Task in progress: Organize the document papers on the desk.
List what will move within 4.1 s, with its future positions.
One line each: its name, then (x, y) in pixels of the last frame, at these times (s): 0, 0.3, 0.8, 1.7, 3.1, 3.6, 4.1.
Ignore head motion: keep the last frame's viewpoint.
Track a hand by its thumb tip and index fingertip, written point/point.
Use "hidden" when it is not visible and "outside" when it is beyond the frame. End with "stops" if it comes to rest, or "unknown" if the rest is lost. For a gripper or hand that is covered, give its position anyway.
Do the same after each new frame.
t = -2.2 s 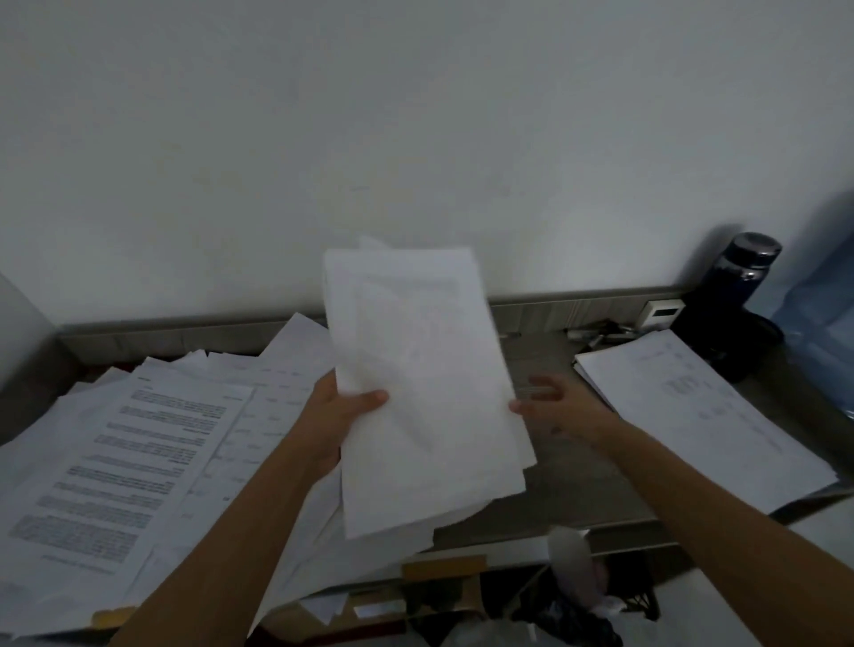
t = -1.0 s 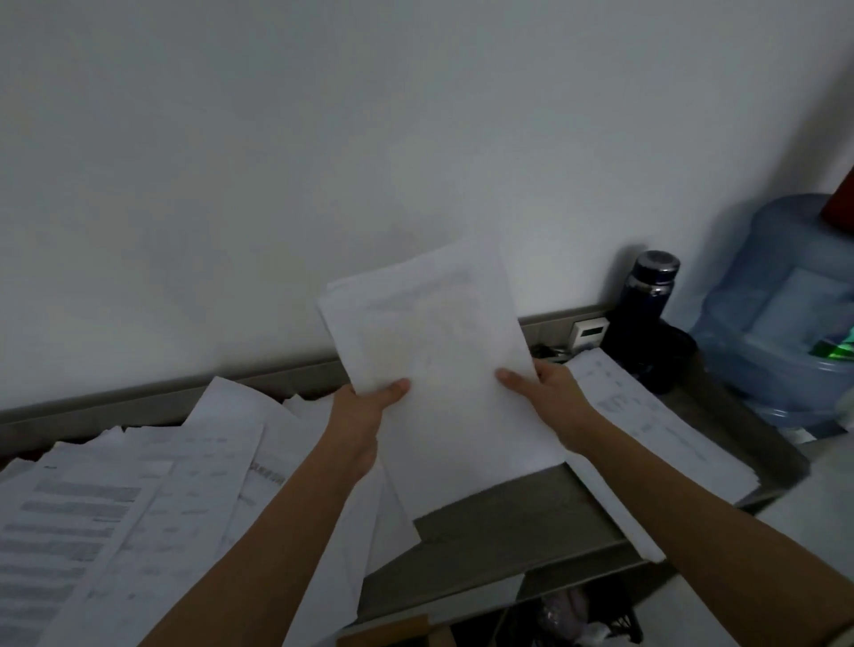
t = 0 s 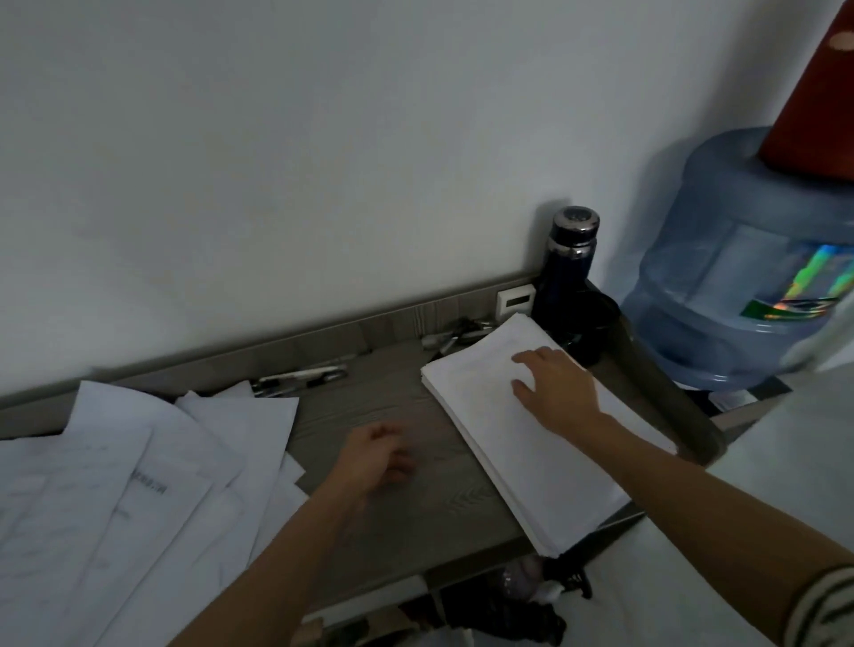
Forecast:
stack of blank-faced white papers: (534, 434) (523, 399) stops
left hand: (401, 442)/(407, 434) (239, 490)/(248, 476) outside outside outside outside outside
right hand: (514, 377)/(514, 353) (369, 421)/(367, 401) (140, 495)/(210, 441) outside/(18, 567) outside/(8, 540) outside outside

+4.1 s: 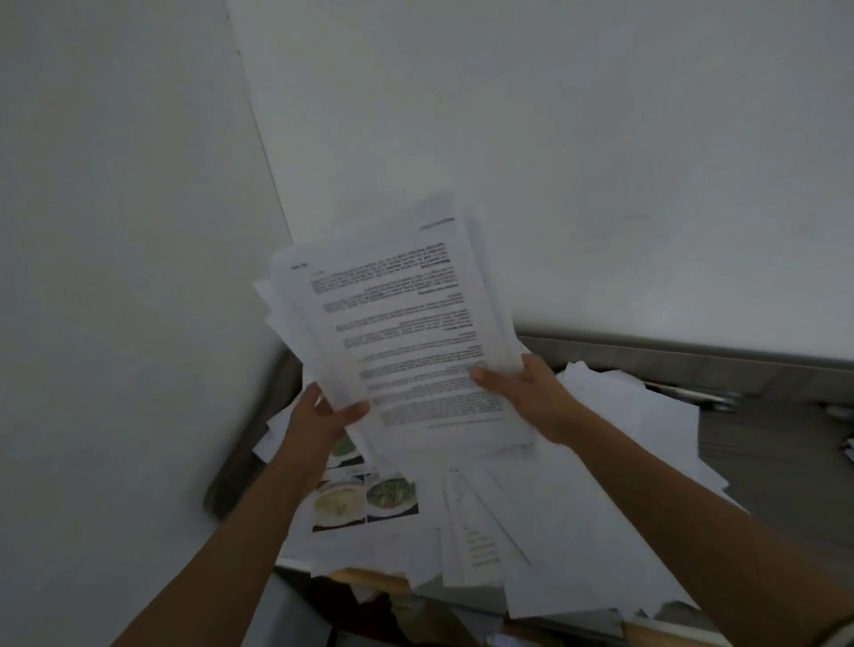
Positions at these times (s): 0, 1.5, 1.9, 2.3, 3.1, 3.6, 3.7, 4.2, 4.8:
stack of papers with dense printed paragraphs: (400, 334) (660, 409) outside outside outside stops
bunch of blank white sheets: (540, 487) (540, 487) (540, 487) (540, 487) (540, 487) (540, 487) (540, 487) (519, 391) (521, 441)
sheet with six food photos: (360, 500) (360, 500) (360, 500) (360, 500) (360, 500) (360, 500) (360, 500) (404, 429) (395, 428)
left hand: (370, 406)/(350, 373) (625, 373)/(611, 356) (827, 483)/(832, 470) outside (765, 480)/(768, 476) (458, 474)/(428, 454) (459, 487)/(425, 459) (445, 417)/(435, 419) (446, 430)/(445, 428)
right hand: (475, 374)/(465, 364) (736, 420)/(722, 413) outside outside outside (601, 411)/(609, 396) (584, 399)/(600, 390) (565, 366)/(563, 372) (563, 460)/(560, 425)

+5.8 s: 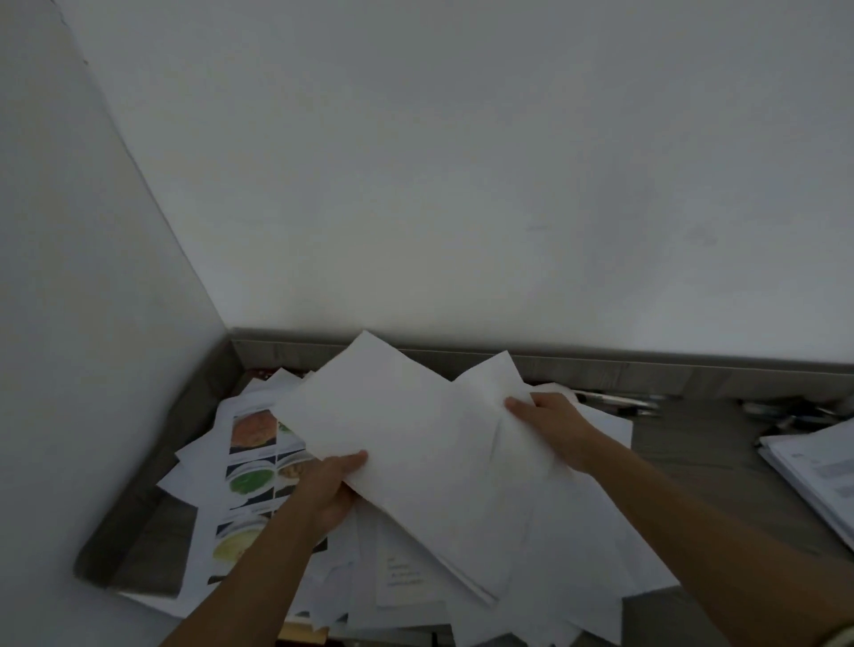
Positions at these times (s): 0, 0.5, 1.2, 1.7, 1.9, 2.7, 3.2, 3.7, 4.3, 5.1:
bunch of blank white sheets: (414, 460) (394, 501) (329, 501) (273, 536) (267, 533) (388, 471) (456, 499) (469, 492) (488, 449) (385, 519)
sheet with six food photos: (254, 487) (254, 487) (259, 440) (263, 412) (266, 405) hidden hidden hidden hidden hidden
creased blank white sheet: hidden hidden hidden hidden hidden (539, 493) (604, 517) (579, 479) (587, 435) (502, 309)
left hand: (367, 459)/(366, 447) (340, 469)/(327, 465) (281, 478)/(273, 466) (202, 517)/(188, 518) (201, 519)/(188, 513) (338, 427)/(331, 417) (404, 451)/(394, 439) (422, 439)/(424, 432) (428, 394)/(431, 382) (326, 460)/(284, 433)
right hand: (508, 399)/(506, 417) (507, 271)/(503, 278) (391, 397)/(393, 402) (322, 443)/(327, 452) (299, 429)/(314, 451) (492, 362)/(487, 376) (595, 437)/(607, 450) (536, 439)/(545, 423) (550, 351)/(525, 372) (543, 288)/(544, 295)

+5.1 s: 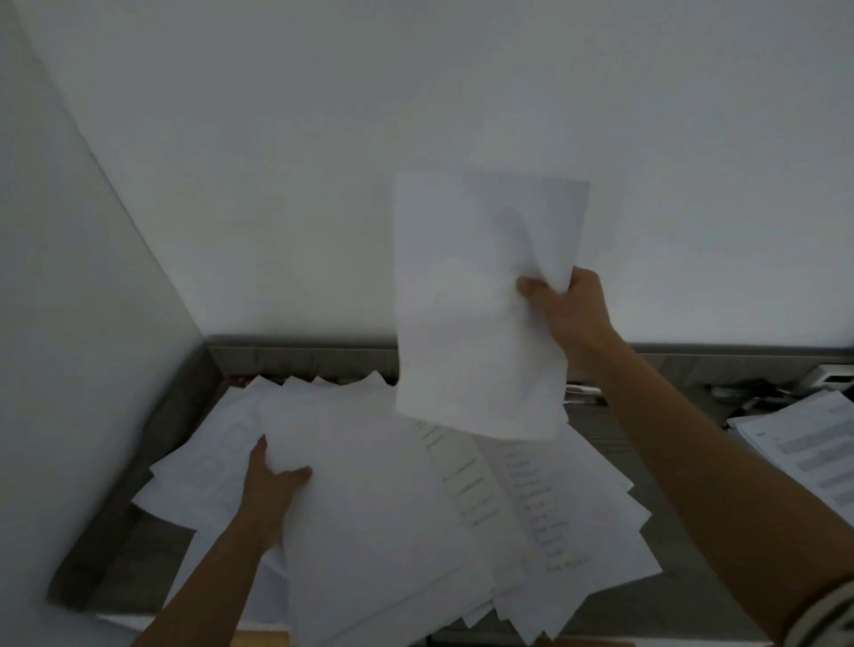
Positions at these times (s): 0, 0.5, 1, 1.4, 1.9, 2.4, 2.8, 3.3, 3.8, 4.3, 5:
bunch of blank white sheets: (374, 520) (399, 630) (423, 613) (416, 601) (437, 633) hidden hidden hidden hidden hidden hidden
creased blank white sheet: (483, 304) (369, 502) (367, 498) (349, 503) (357, 530) hidden hidden hidden hidden hidden hidden
sheets with printed Chinese text: (467, 494) (467, 494) (432, 438) (450, 429) (457, 377) (407, 508) (429, 496) (398, 488) (392, 497) (393, 498) (307, 456)
sheets with handwritten list: (547, 507) (547, 507) (547, 507) (547, 507) (547, 507) (547, 507) (547, 507) (547, 507) (539, 467) (533, 449) (395, 498)
left hand: (312, 465)/(267, 439) (306, 448)/(314, 463) (316, 493)/(311, 487) (291, 505)/(291, 491) (308, 501)/(309, 491) (302, 484)/(309, 482) (308, 477)/(304, 470) (303, 450)/(314, 464) (330, 482)/(335, 467) (333, 482)/(336, 470) (311, 431)/(325, 448)
right hand: (521, 283)/(523, 290) (385, 458)/(391, 444) (452, 440)/(460, 452) (470, 390)/(462, 393) (510, 316)/(508, 297) (479, 477)/(464, 465) (475, 502)/(471, 478) (446, 466)/(442, 454) (582, 411)/(589, 414) (554, 383)/(554, 396) (426, 414)/(425, 411)

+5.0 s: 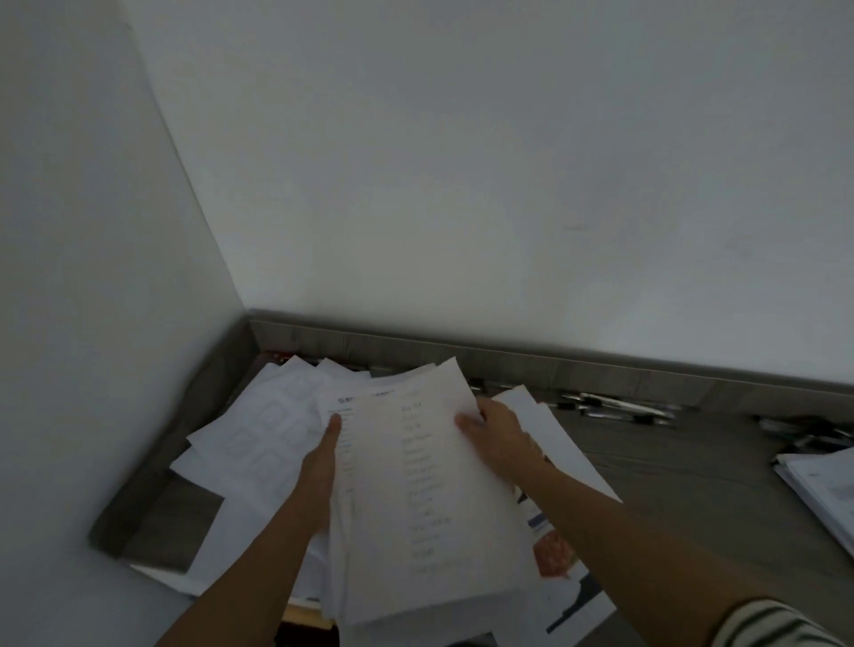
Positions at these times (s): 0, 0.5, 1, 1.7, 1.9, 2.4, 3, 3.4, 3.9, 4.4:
sheets with handwritten list: (430, 494) (420, 495) (418, 493) (422, 536) (422, 536) (422, 536) hidden hidden hidden hidden
stack of papers with four food photos: (560, 547) (558, 516) (563, 439) (548, 364) (505, 392) (522, 427) (465, 481) (432, 496) (431, 484) (437, 343)
left hand: (344, 415)/(354, 433) (367, 466)/(359, 449) (365, 464)/(356, 449) (336, 405)/(318, 403) (338, 393)/(387, 393) (309, 367)/(321, 359) (358, 429)/(355, 438) (354, 455)/(323, 447) (406, 457)/(389, 428) (386, 351)/(370, 303)
right hand: (458, 412)/(457, 408) (554, 439)/(564, 438) (579, 375)/(570, 380) (605, 326)/(603, 325) (569, 358)/(565, 357) (563, 394)/(554, 396) (496, 422)/(495, 422) (466, 466)/(481, 423) (467, 443)/(492, 402) (505, 340)/(497, 329)

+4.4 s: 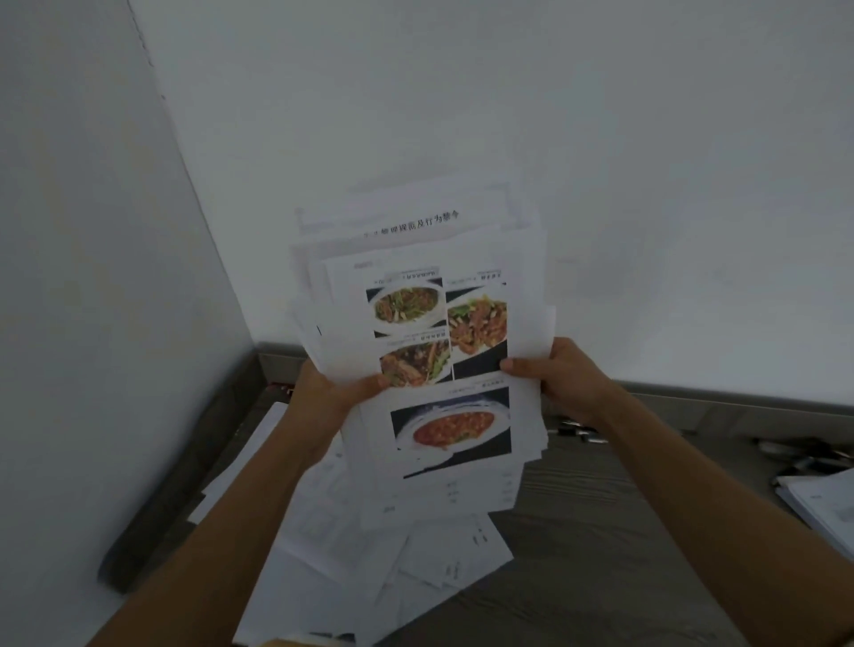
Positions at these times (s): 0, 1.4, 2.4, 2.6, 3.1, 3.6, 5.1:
stack of papers with four food photos: (438, 367) (486, 392) (620, 452) (761, 512) outside outside hidden
papers with faint picture grid: (320, 507) (320, 507) (320, 507) (320, 507) (320, 507) (320, 507) (363, 488)
left hand: (392, 379)/(376, 335) (448, 402)/(439, 375) (588, 420)/(577, 398) (667, 439)/(671, 429) outside outside (357, 553)/(341, 505)
right hand: (504, 368)/(495, 357) (529, 401)/(520, 373) (667, 442)/(657, 434) (807, 486)/(790, 476) outside outside (407, 438)/(425, 432)

